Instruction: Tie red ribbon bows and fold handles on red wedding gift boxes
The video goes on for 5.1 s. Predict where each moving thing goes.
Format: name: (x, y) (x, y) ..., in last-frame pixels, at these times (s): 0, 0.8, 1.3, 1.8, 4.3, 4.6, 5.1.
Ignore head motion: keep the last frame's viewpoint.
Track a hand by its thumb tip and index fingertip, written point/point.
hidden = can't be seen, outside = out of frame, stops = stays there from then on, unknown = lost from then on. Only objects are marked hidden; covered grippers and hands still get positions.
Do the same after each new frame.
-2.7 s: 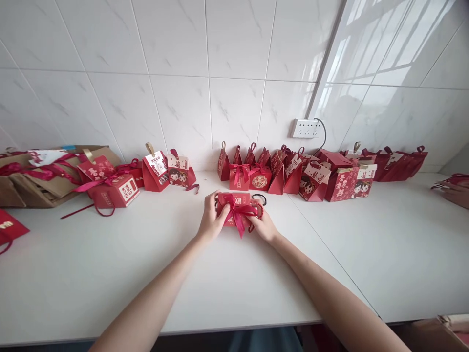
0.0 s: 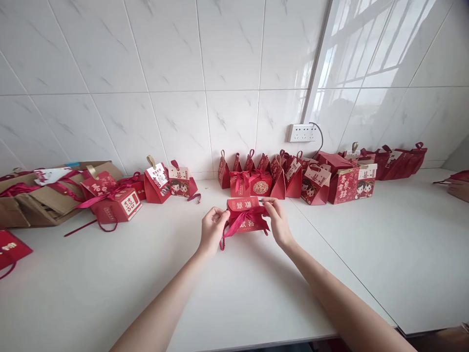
red gift box with ribbon bow, gold lettering and cord handles: (244, 215) (245, 210) (248, 209) (268, 196) hidden hidden hidden
left hand: (230, 211)/(223, 218) (241, 222)/(243, 223) (252, 231)/(261, 230) (247, 236)/(256, 239) (210, 223)/(213, 214) (131, 221)/(103, 214) (132, 211)/(93, 208)
right hand: (264, 201)/(263, 201) (243, 229)/(262, 192) (241, 235)/(268, 190) (276, 194)/(263, 193) unknown

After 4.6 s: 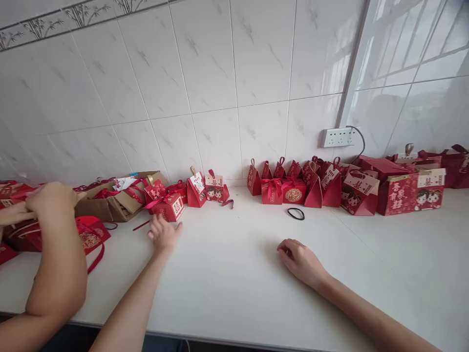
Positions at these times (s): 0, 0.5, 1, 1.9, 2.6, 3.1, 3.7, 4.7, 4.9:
red gift box with ribbon bow and cream double-happiness panel: (168, 207) (170, 202) (268, 196) (288, 209) (283, 222) (288, 225) (285, 221) stops
left hand: (179, 220)/(160, 213) (179, 211)/(152, 207) (276, 212)/(251, 198) (268, 221)/(263, 214) (271, 216)/(262, 213) (278, 227)/(270, 227) (269, 216)/(267, 225) (264, 217)/(264, 223) (268, 218)/(269, 218)
right hand: (283, 251)/(280, 257) (277, 246)/(273, 247) (293, 215)/(284, 215) (292, 225)/(304, 197) (312, 214)/(297, 209) (298, 214)/(299, 220) (298, 215)/(289, 214) (284, 245)/(293, 202) (284, 236)/(299, 198)

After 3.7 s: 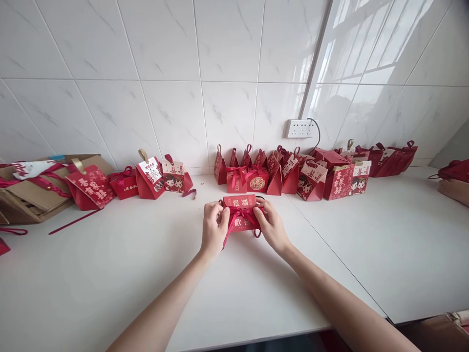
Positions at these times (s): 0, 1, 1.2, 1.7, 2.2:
red gift box with ribbon bow and cream double-happiness panel: (240, 213) (240, 213) (241, 210) (244, 204) (263, 201)
left hand: (226, 208)/(225, 217) (222, 209)/(222, 215) (225, 210)/(227, 209) (240, 220)/(243, 219) (241, 231)/(242, 219)
right hand: (255, 205)/(248, 204) (241, 237)/(252, 192) (241, 227)/(258, 188) (245, 224)/(264, 191) (272, 195)/(253, 203)

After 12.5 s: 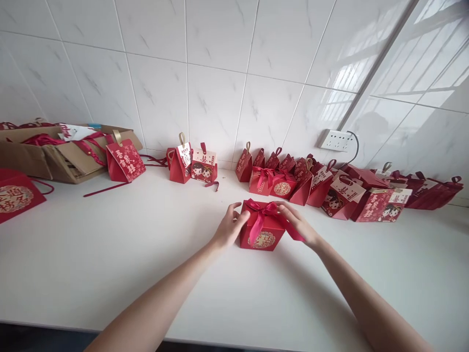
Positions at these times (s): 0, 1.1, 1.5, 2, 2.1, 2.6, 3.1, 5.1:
red gift box with ribbon bow and round gold emblem: (262, 226) (265, 221) (266, 220) (264, 221) (264, 219) (265, 217) (279, 202) hidden
left hand: (248, 209)/(243, 205) (252, 216)/(248, 226) (249, 213)/(243, 224) (247, 212)/(241, 222) (247, 212)/(242, 220) (264, 234)/(266, 237) (247, 220)/(245, 208) unknown
right hand: (278, 205)/(270, 207) (283, 215)/(285, 229) (285, 213)/(289, 227) (283, 226)/(281, 213) (275, 246)/(281, 200) (267, 238)/(280, 199) (301, 202)/(280, 204) unknown

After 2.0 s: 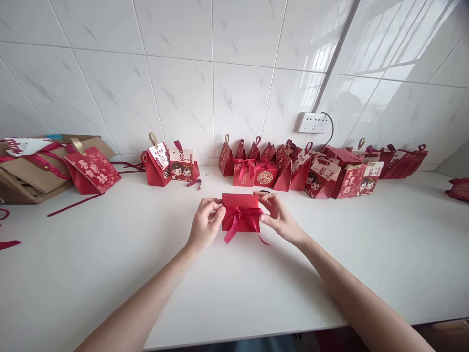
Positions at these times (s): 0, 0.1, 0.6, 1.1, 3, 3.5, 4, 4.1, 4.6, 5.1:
red gift box with ribbon bow and round gold emblem: (241, 213) (241, 212) (243, 209) (256, 193) hidden hidden hidden hidden hidden hidden
left hand: (224, 207)/(220, 218) (224, 207)/(220, 216) (242, 227)/(245, 229) (224, 216)/(221, 203) unknown
right hand: (259, 215)/(258, 203) (253, 237)/(257, 190) (248, 230)/(257, 189) (276, 189)/(258, 194) unknown

